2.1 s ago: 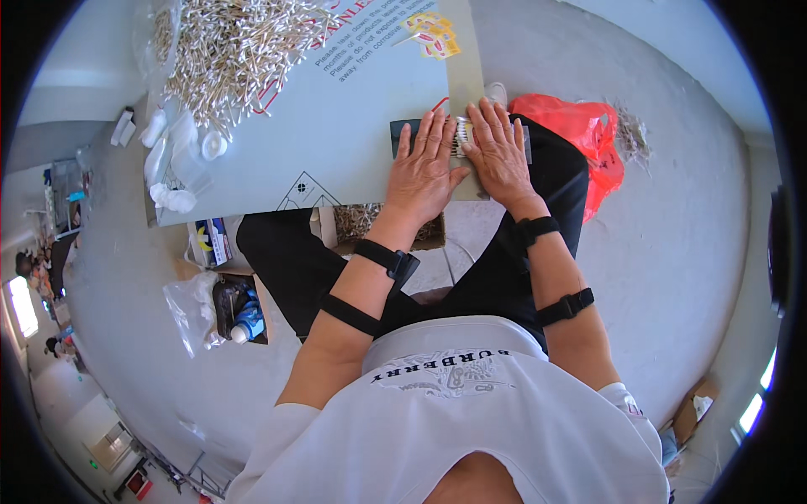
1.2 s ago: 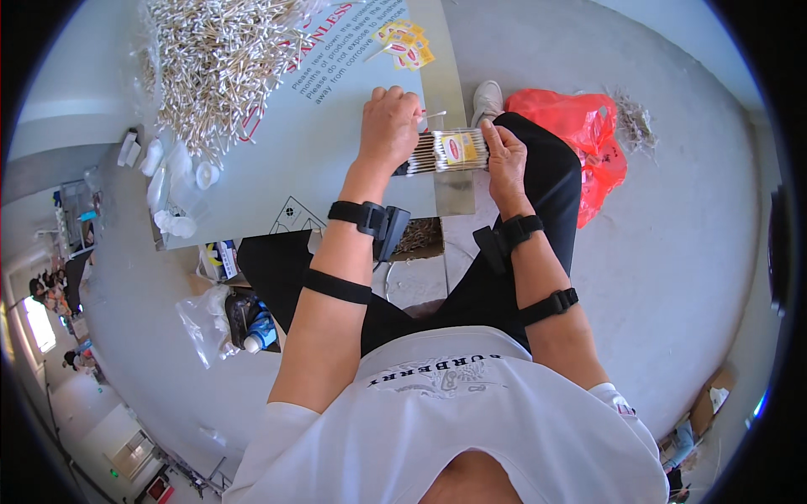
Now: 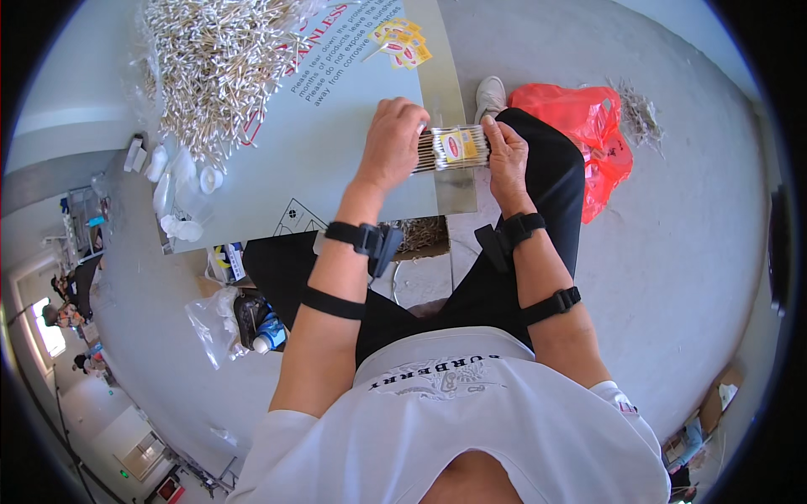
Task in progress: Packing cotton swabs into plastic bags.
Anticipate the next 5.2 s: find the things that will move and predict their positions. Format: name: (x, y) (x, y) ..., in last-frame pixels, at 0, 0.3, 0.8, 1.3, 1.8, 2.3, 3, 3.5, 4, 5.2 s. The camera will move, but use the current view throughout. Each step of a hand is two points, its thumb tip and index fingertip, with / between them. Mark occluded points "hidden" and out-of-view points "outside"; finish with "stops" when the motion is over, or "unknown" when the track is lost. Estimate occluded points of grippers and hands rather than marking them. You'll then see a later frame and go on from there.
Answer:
clear plastic swab bag with yellow label: (462, 146) (463, 146) (462, 146) (468, 145) (473, 144) (457, 146) (466, 145) (466, 145) (474, 143) (442, 144)
left hand: (420, 135)/(428, 129) (412, 131)/(400, 103) (406, 131)/(396, 105) (429, 124)/(425, 102) (445, 119)/(439, 98) (426, 135)/(411, 103) (423, 133)/(413, 105) (446, 136)/(430, 102) (460, 135)/(439, 98) (319, 145)/(310, 140)
right hand: (487, 118)/(478, 131) (482, 122)/(482, 118) (499, 121)/(488, 132) (483, 122)/(475, 137) (483, 124)/(475, 137) (474, 167)/(465, 123) (507, 115)/(489, 134) (493, 116)/(487, 135) (481, 119)/(487, 138) (366, 117)/(357, 93)

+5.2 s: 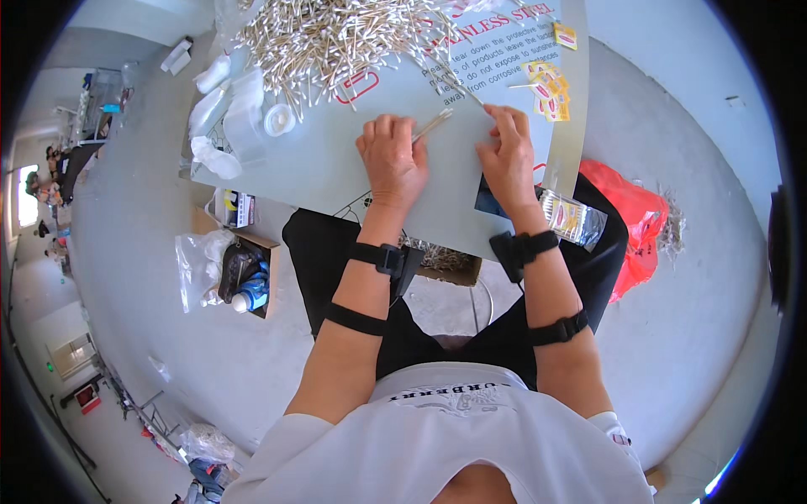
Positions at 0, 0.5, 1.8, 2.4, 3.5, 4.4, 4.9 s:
left hand: (418, 141)/(414, 132) (441, 153)/(441, 149) (387, 112)/(384, 113) (392, 113)/(390, 111) (385, 90)/(370, 99) (449, 68)/(448, 67) (452, 120)/(445, 108)
right hand: (482, 140)/(487, 114) (475, 113)/(476, 111) (470, 160)/(469, 153) (472, 166)/(472, 151) (462, 155)/(475, 151) stops

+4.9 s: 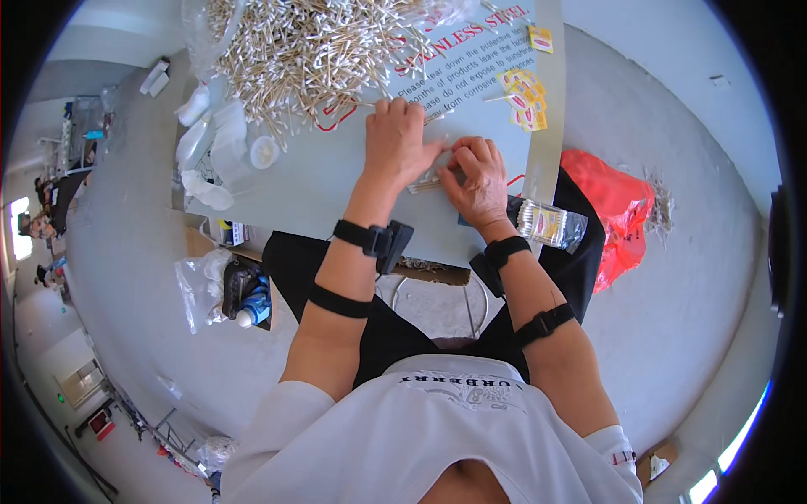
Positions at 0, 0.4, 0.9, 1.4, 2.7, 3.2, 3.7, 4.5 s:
left hand: (431, 134)/(423, 123) (417, 76)/(401, 70) (403, 89)/(402, 89) (395, 103)/(393, 102) (401, 120)/(396, 115) (408, 118)/(402, 113) (407, 121)/(406, 116) (430, 140)/(420, 132)

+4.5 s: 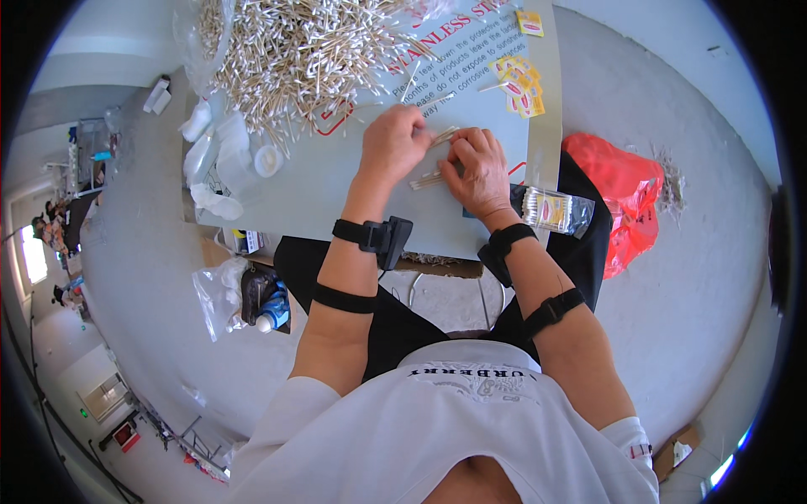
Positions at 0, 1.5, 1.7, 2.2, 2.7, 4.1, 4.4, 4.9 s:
bunch of cotton swabs: (427, 180) (426, 178) (429, 175) (455, 177) (450, 179) (452, 185) stops
left hand: (430, 135)/(420, 128) (429, 111)/(423, 108) (429, 132)/(426, 129) (459, 204)/(446, 156) (431, 163)/(407, 129) (443, 221)/(449, 211) (446, 228)/(447, 226) (442, 161)/(434, 134)
right hand: (447, 163)/(457, 161) (447, 162)/(456, 159) (450, 162)/(457, 158) (496, 185)/(496, 180) (483, 156)/(476, 135) (502, 187)/(501, 172) (499, 188)/(497, 175) (492, 156)/(486, 136)

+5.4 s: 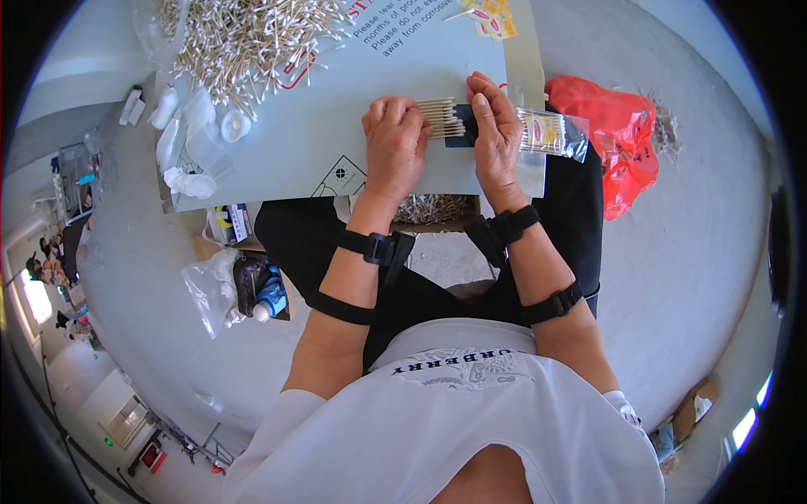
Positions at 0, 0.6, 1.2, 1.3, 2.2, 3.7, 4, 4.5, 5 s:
clear plastic swab bag with yellow label: (550, 134) (550, 134) (550, 134) (550, 134) (535, 129) (540, 130) (535, 130) stops
bunch of cotton swabs: (436, 118) (436, 119) (441, 124) (442, 124) (502, 127) (510, 127) (506, 126) stops
left hand: (427, 130)/(425, 125) (406, 100)/(385, 73) (451, 158)/(430, 102) (453, 156)/(430, 101) (503, 159)/(490, 101) (499, 126)/(507, 98) (502, 130)/(508, 105) (502, 120)/(505, 107) (495, 106)/(504, 95)
right hand: (478, 96)/(472, 80) (475, 89)/(463, 72) (457, 144)/(451, 98) (459, 143)/(450, 106) (536, 131)/(545, 98) (532, 157)/(539, 106) (524, 155)/(536, 103) (521, 155)/(532, 104) (521, 156)/(527, 106)

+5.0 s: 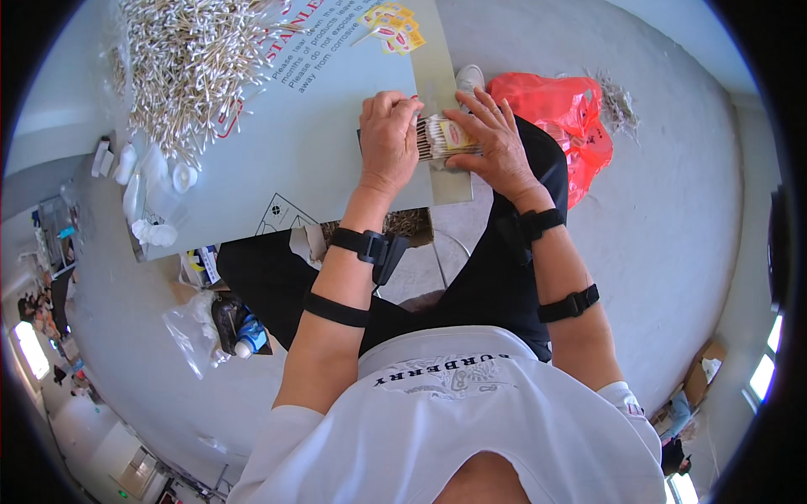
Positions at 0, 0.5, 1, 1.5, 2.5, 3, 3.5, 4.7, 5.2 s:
left hand: (412, 118)/(419, 106) (419, 118)/(428, 116) (399, 127)/(388, 98) (414, 113)/(418, 98) (395, 125)/(368, 94) (421, 188)/(402, 135) (387, 158)/(392, 140) (395, 145)/(396, 142) (394, 146)/(392, 145)
right hand: (451, 162)/(448, 111) (449, 162)/(446, 113) (514, 106)/(502, 99) (477, 107)/(466, 113) stops

